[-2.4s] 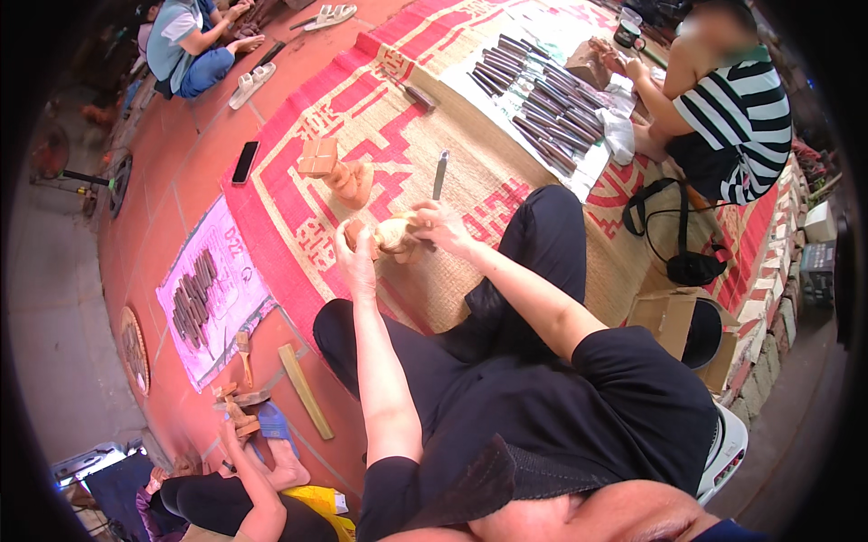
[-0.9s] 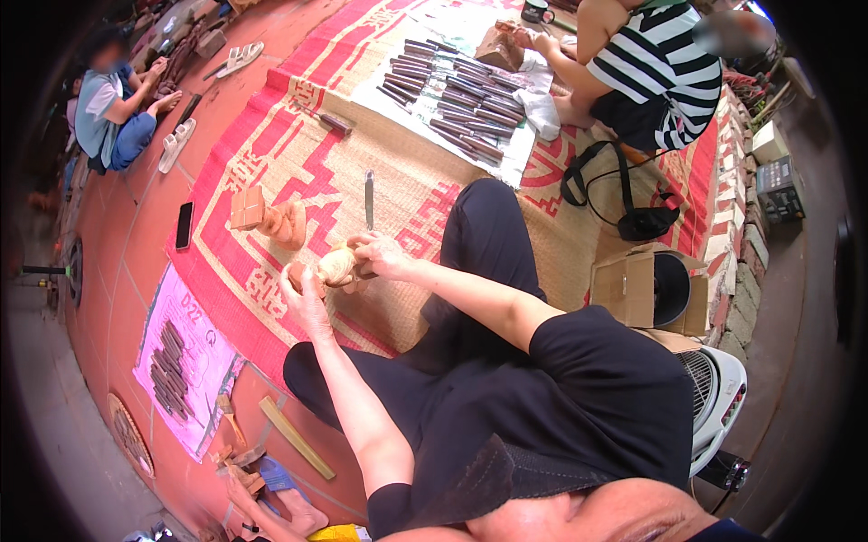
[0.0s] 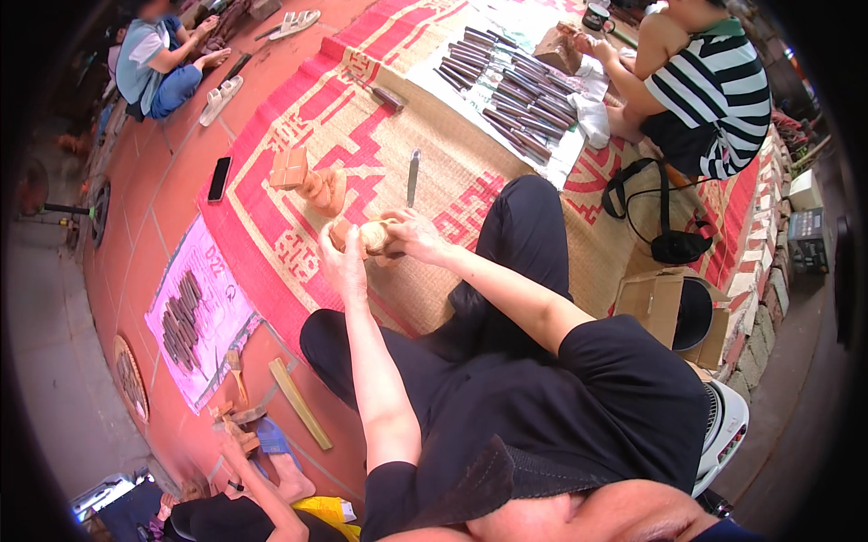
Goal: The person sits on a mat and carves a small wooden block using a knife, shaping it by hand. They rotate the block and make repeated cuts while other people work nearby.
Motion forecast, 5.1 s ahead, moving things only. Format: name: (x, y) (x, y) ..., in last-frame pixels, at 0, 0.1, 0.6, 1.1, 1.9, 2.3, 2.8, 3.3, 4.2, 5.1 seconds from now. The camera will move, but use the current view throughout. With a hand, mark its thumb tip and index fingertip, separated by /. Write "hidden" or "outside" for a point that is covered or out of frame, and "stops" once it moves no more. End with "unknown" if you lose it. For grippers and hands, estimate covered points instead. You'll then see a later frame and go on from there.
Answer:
folded dark brown sandpaper: (393, 252) (381, 261) (397, 250) (384, 253) (393, 246) (405, 237) (404, 233) (404, 233) (407, 227) (391, 224)
left hand: (354, 227)/(330, 224) (356, 226)/(331, 223) (347, 229)/(327, 226) (356, 227)/(333, 225) (346, 230)/(327, 227) (341, 234)/(325, 232) (338, 235)/(326, 233) (334, 239)/(323, 237) (351, 234)/(329, 229) (353, 234)/(332, 229)
right hand: (388, 255)/(386, 239) (376, 262)/(375, 245) (392, 244)/(389, 232) (380, 249)/(387, 237) (392, 250)/(394, 241) (399, 245)/(396, 233) (396, 243)/(404, 232) (397, 228)/(401, 225) (397, 232)/(395, 219) (386, 228)/(391, 225)

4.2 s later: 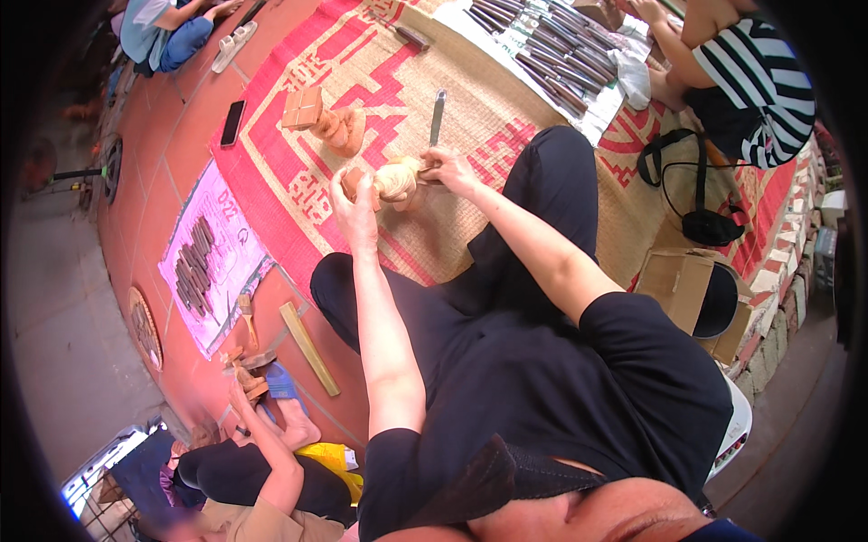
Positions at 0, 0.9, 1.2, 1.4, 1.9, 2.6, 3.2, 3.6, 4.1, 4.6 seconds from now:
folded dark brown sandpaper: (427, 171) (403, 164) (402, 164) (400, 178) (404, 173) hidden hidden hidden hidden hidden
right hand: (417, 176)/(415, 162) (405, 171)/(410, 168) (405, 167)/(410, 162) (404, 177)/(410, 175) (409, 176)/(416, 170) (409, 176)/(415, 167) (418, 171)/(423, 167) (418, 176)/(425, 172) (415, 197)/(421, 189) (420, 191)/(421, 180)

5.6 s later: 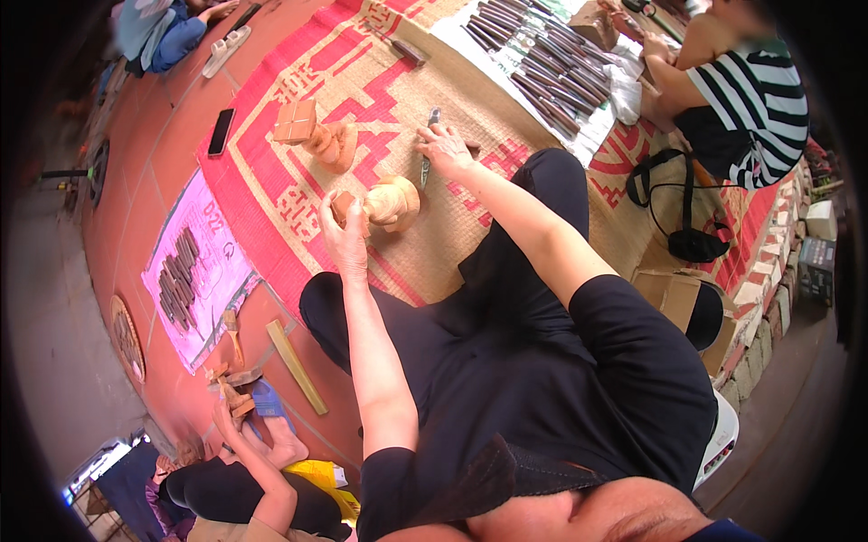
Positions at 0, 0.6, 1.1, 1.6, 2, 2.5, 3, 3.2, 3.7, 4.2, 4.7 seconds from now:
long flat steel carving knife: (429, 146) (432, 140) (466, 190) (464, 178) (455, 162) (449, 167) (452, 149) (459, 153) (448, 157) (437, 152) (423, 148)
right hand: (429, 154)/(419, 150) (434, 145)/(425, 137) (452, 166)/(443, 147) (457, 167)/(439, 170) (455, 163)/(436, 162) (434, 181)/(437, 175) (432, 178)/(437, 176) (433, 169)/(441, 168) (422, 180)/(422, 171) (408, 179)/(408, 173) (402, 178)/(403, 172)

